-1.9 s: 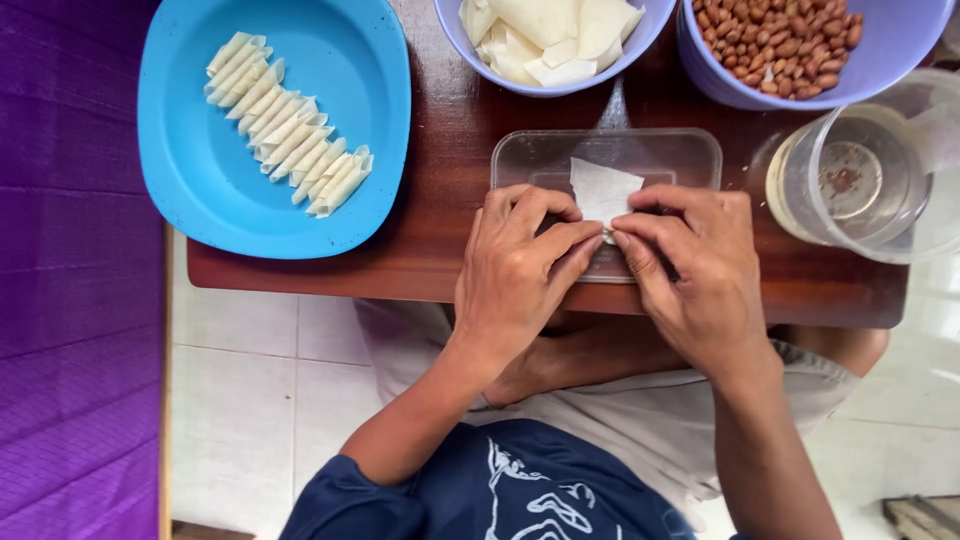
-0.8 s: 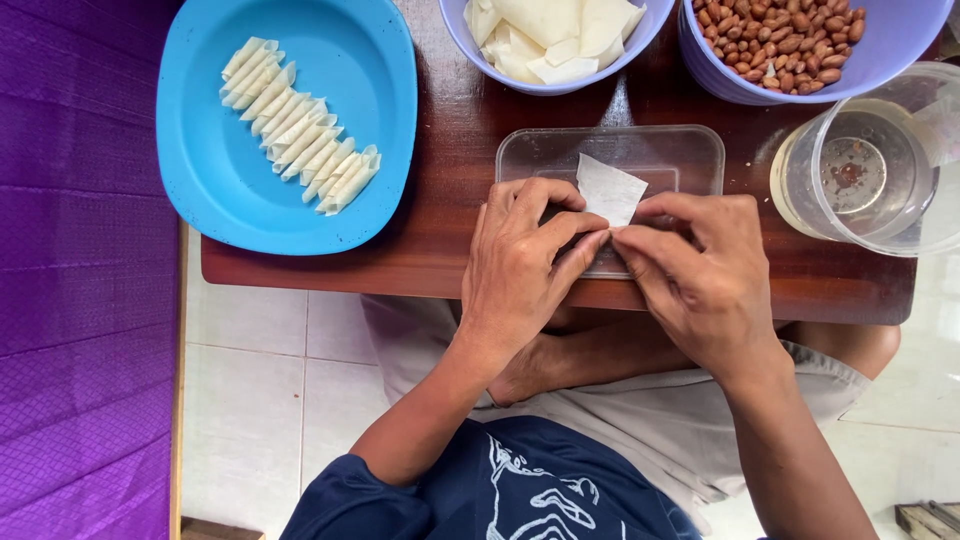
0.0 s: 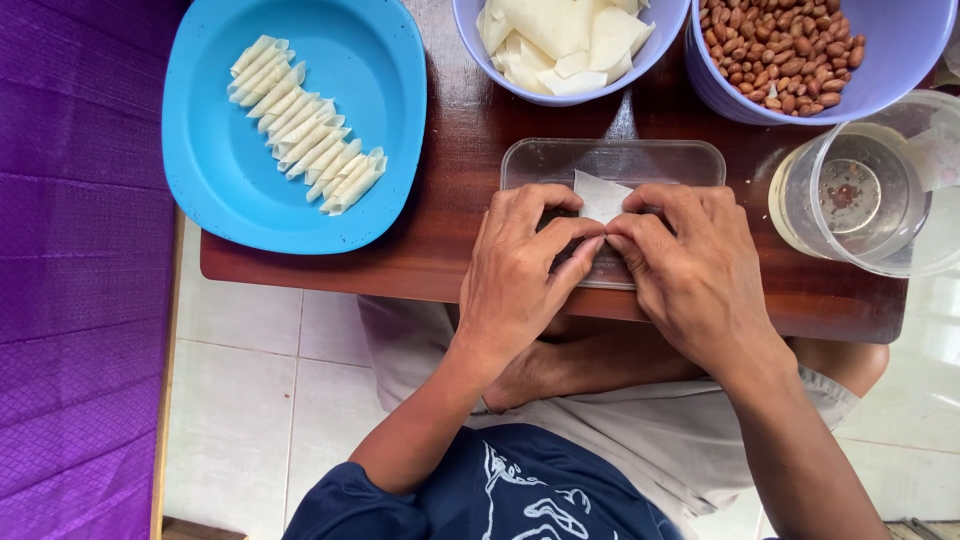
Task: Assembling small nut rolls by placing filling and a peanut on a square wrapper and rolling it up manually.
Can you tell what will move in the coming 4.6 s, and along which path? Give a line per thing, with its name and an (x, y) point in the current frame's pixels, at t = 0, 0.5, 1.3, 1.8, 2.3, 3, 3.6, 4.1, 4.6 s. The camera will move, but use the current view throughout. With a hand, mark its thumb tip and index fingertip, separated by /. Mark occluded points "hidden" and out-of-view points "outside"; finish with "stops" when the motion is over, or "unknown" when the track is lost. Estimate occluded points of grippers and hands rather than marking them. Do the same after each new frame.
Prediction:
white square wrapper for a nut roll: (602, 199) (601, 201) (598, 201) (597, 203) (592, 201) (597, 206) (591, 197) (576, 181) (555, 194)
left hand: (594, 243)/(595, 229) (591, 240)/(588, 232) (591, 235)/(591, 224) (588, 239)/(589, 217) (581, 231)/(578, 220) (582, 230)/(580, 213) (571, 220)/(568, 198) (555, 206)/(546, 180) (531, 199)/(528, 175)
right hand: (617, 234)/(613, 224) (613, 237)/(615, 215) (614, 237)/(602, 216) (617, 238)/(603, 217) (615, 236)/(601, 220) (608, 236)/(599, 208) (602, 220)/(585, 185) (599, 215)/(572, 177) (580, 195)/(567, 181)

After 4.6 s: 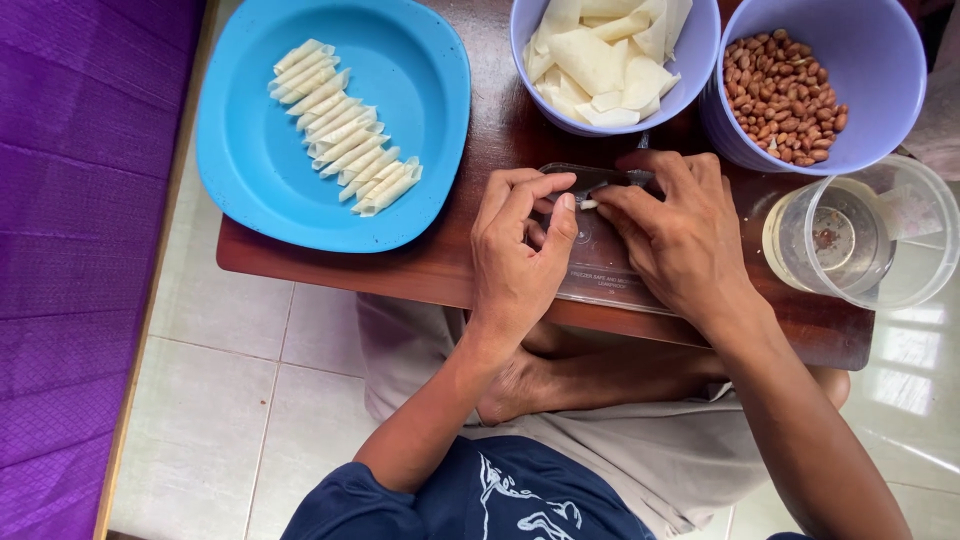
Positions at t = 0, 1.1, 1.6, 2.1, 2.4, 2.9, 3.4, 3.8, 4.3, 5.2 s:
white square wrapper for a nut roll: (590, 204) (507, 242) (347, 169) (254, 28) (258, 33) (268, 38) (285, 54) stops
left hand: (573, 204)/(572, 182) (489, 268)/(487, 248) (307, 201)/(299, 178) (217, 33)/(210, 33) (226, 31)/(215, 36) (226, 38)/(217, 40) (199, 27)/(198, 16) (504, 235)/(516, 206) (641, 247)/(611, 174) (657, 253)/(612, 164)
right hand: (609, 207)/(599, 194) (508, 258)/(486, 278) (335, 184)/(327, 170) (236, 14)/(215, 1) (256, 24)/(231, 16) (276, 21)/(247, 23) (282, 43)/(229, 19) (564, 197)/(540, 176) (623, 267)/(626, 197) (644, 261)/(684, 193)

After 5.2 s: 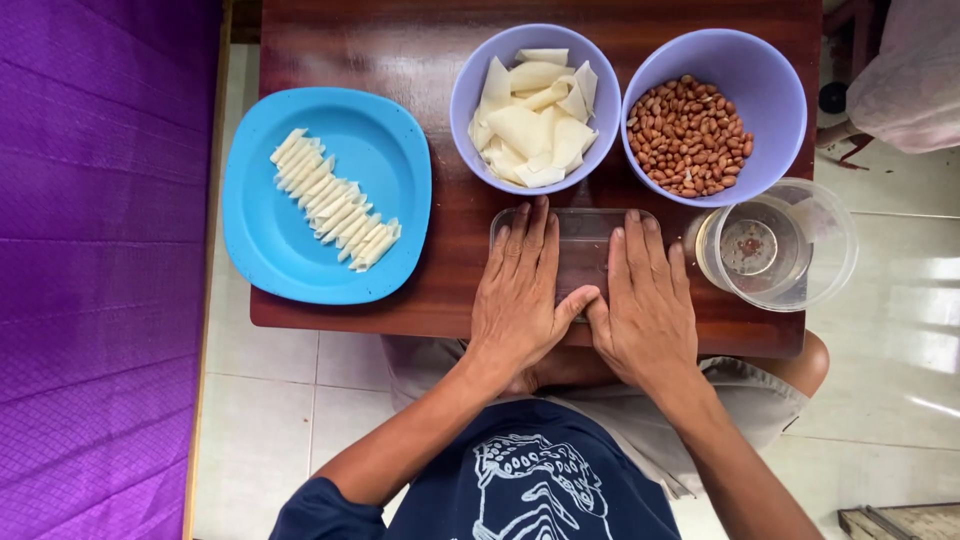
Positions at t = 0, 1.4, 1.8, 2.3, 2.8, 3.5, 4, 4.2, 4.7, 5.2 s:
clear rectangular plastic lid: (576, 266) (570, 263) (570, 268) (566, 269) (570, 277) (570, 286) (577, 285) (579, 285) (566, 294) (566, 294)
left hand: (596, 285)/(551, 215) (553, 273)/(542, 216) (554, 276)/(543, 217) (543, 282)/(525, 224) (597, 287)/(586, 224) (549, 288)/(550, 231) (552, 284)/(552, 229) (555, 292)/(549, 237) (613, 203)/(612, 174) (617, 202)/(618, 172)
right hand: (592, 290)/(617, 230) (561, 275)/(567, 223) (563, 327)/(582, 273) (571, 279)/(598, 220) (600, 322)/(621, 268) (558, 282)/(576, 226) (583, 323)/(600, 266) (570, 336)/(566, 287) (639, 191)/(630, 138) (665, 130)/(689, 136)

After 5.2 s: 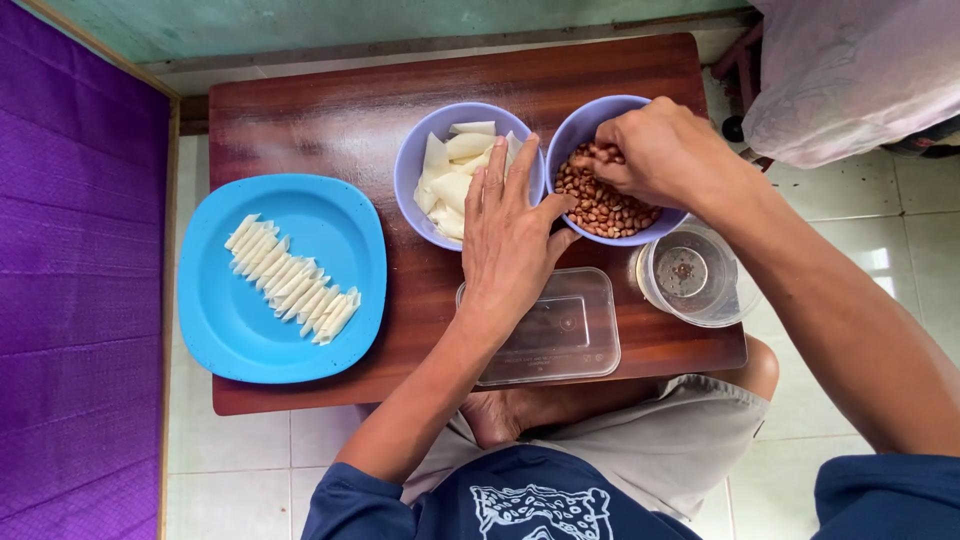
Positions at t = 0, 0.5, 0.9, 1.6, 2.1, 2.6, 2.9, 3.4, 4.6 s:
reddish-brown peanut: hidden hidden hidden hidden hidden hidden (625, 166) hidden (550, 316)
left hand: (569, 234)/(566, 207) (570, 236)/(567, 204) (568, 233)/(567, 201) (570, 235)/(569, 201) (568, 238)/(569, 200) (566, 238)/(566, 198) (566, 239)/(567, 199) (508, 279)/(507, 254) (545, 318)/(551, 308)
right hand: (602, 164)/(624, 166) (601, 146)/(606, 154) (602, 225)/(578, 154) (663, 153)/(645, 138) (666, 157)/(643, 146) (632, 184)/(622, 174) (648, 171)/(632, 161) (625, 205)/(621, 212) (552, 312)/(546, 309)

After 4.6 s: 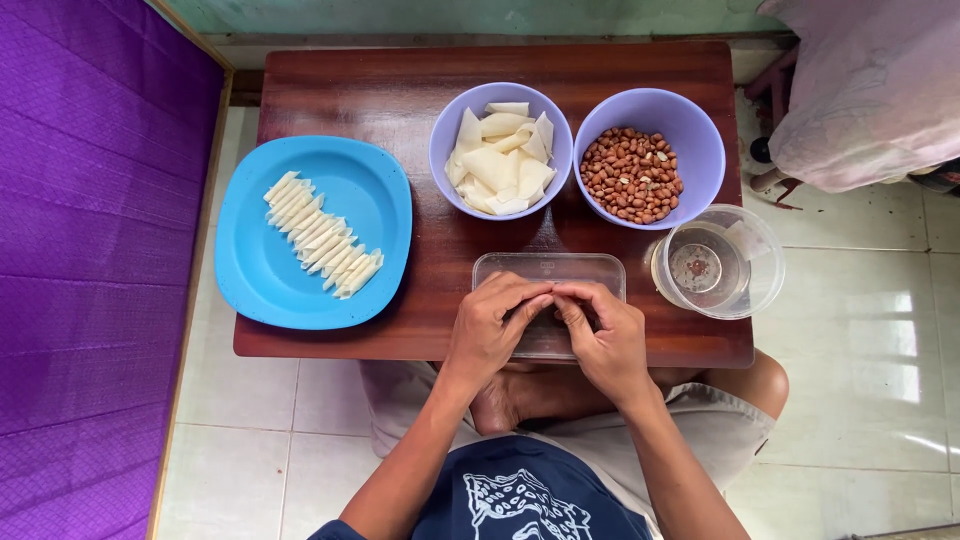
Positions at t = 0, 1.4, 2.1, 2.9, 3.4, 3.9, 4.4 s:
white square wrapper: hidden hidden hidden hidden hidden (480, 177) (511, 222)
reddish-brown peanut: (554, 297) (587, 293) (587, 299) (576, 293) hidden hidden hidden
left hand: (548, 298)/(556, 289) (556, 295)/(563, 282) (579, 303)/(587, 286) (565, 297)/(577, 286) (511, 256)/(514, 232) (425, 220)/(436, 195) (505, 241)/(487, 202)
right hand: (555, 294)/(551, 291) (601, 284)/(591, 284) (586, 297)/(565, 307) (584, 298)/(581, 291) (629, 225)/(638, 224) (489, 193)/(489, 158) (521, 243)/(525, 201)

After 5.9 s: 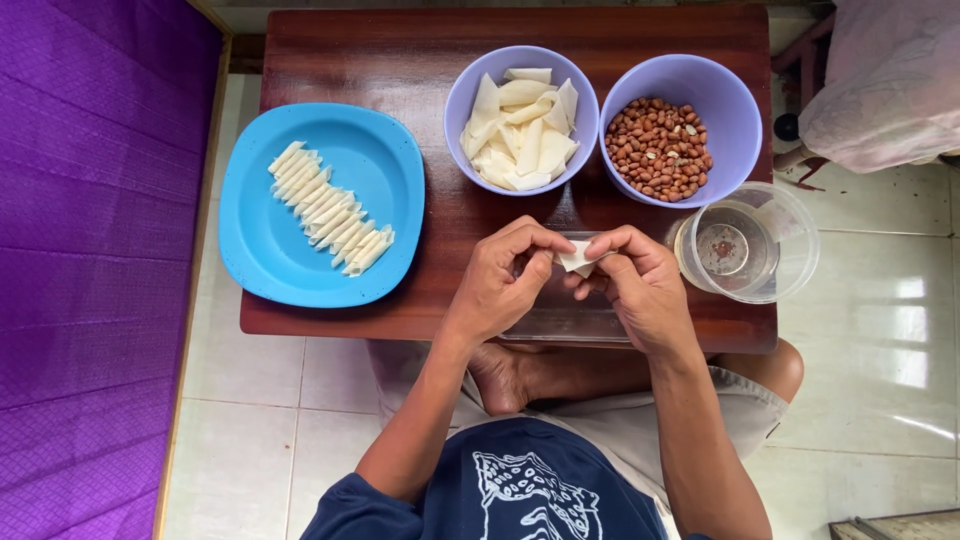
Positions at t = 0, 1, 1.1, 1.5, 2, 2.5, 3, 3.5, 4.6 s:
white square wrapper: (576, 258) (575, 253) (575, 249) (571, 264) (592, 234) (584, 256) (583, 264) (582, 257) (575, 278)
left hand: (553, 250)/(571, 248) (562, 243)/(568, 235) (561, 244)/(565, 236) (556, 238)/(567, 227) (528, 224)/(559, 215) (576, 245)/(574, 225) (585, 248)/(583, 237) (577, 241)/(578, 255) (583, 241)/(572, 204)
right hand: (596, 249)/(590, 254) (579, 251)/(583, 232) (593, 243)/(596, 230) (593, 246)/(595, 233) (612, 252)/(611, 249) (605, 265)/(630, 218) (607, 246)/(624, 223) (616, 225)/(615, 207) (602, 249)/(605, 218)

